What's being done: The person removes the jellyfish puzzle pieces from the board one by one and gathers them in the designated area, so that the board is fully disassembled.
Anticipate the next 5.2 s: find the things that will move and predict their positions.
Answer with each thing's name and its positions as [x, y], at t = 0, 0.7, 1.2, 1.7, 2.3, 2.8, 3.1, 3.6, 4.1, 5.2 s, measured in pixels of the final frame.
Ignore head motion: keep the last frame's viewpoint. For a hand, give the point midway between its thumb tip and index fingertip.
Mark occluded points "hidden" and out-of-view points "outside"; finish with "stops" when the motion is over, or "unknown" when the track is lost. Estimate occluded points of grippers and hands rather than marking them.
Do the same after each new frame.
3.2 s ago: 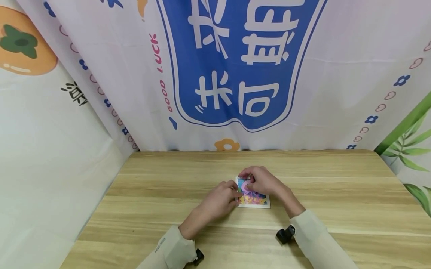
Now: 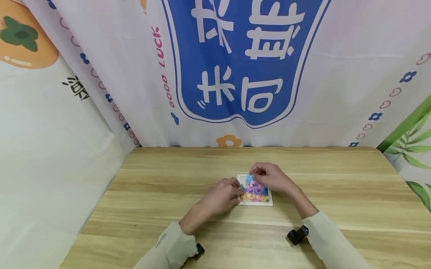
light blue and pink corner puzzle piece: [251, 179] [270, 180] [278, 180] stops
right hand: [246, 176] [264, 177] [272, 176] [273, 176] [272, 174] [271, 174] [270, 173] [259, 175] [251, 178] [248, 181]

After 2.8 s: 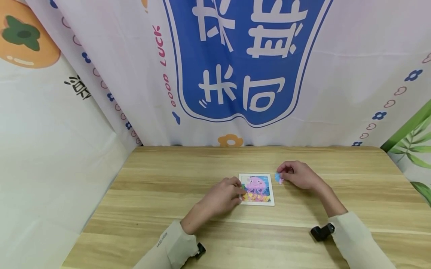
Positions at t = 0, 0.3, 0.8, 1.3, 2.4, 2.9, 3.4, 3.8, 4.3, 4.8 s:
right hand: [272, 173] [272, 172] [261, 175] [252, 177] [249, 181] [249, 180] [249, 181] [250, 177] [250, 176] [254, 174]

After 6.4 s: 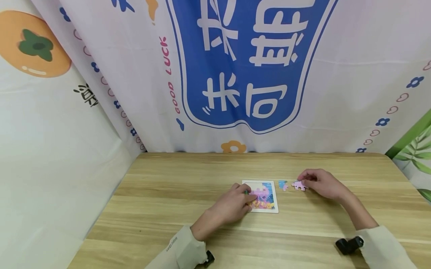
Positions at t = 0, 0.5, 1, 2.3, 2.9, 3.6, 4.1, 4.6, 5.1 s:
blue corner puzzle piece with pink patch: [267, 187] [267, 187] [267, 187] [267, 187] [267, 187] [268, 185] [268, 186] [268, 185] [278, 182]
right hand: [293, 181] [292, 183] [292, 183] [260, 187] [261, 188] [260, 187] [260, 188] [261, 184] [269, 178]

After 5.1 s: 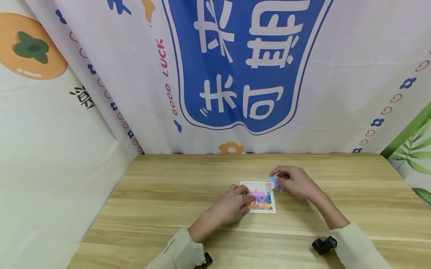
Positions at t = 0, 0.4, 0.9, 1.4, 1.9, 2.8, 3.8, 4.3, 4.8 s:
blue corner puzzle piece with pink patch: [275, 182] [283, 183] [287, 183] [298, 184] [310, 185] stops
right hand: [267, 178] [276, 179] [279, 179] [291, 179] [302, 181] [303, 183] [304, 184] [294, 182] [278, 184]

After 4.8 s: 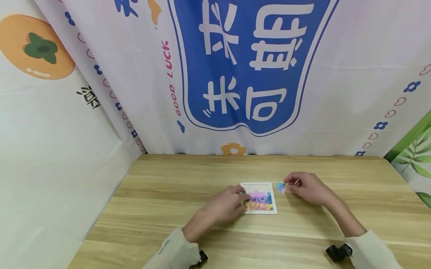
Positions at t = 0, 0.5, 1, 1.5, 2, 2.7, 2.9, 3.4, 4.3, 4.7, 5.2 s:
green and purple edge puzzle piece: [248, 195] [248, 195] [248, 195] [248, 195] [248, 195] [245, 195] [245, 196] [245, 196] [261, 196] [278, 198] [286, 199]
left hand: [242, 203] [239, 210] [240, 218] stops
right hand: [280, 185] [260, 188] [244, 196] [240, 196] [240, 196] [242, 195] [240, 195] [239, 193] [256, 193] [272, 195] [281, 197]

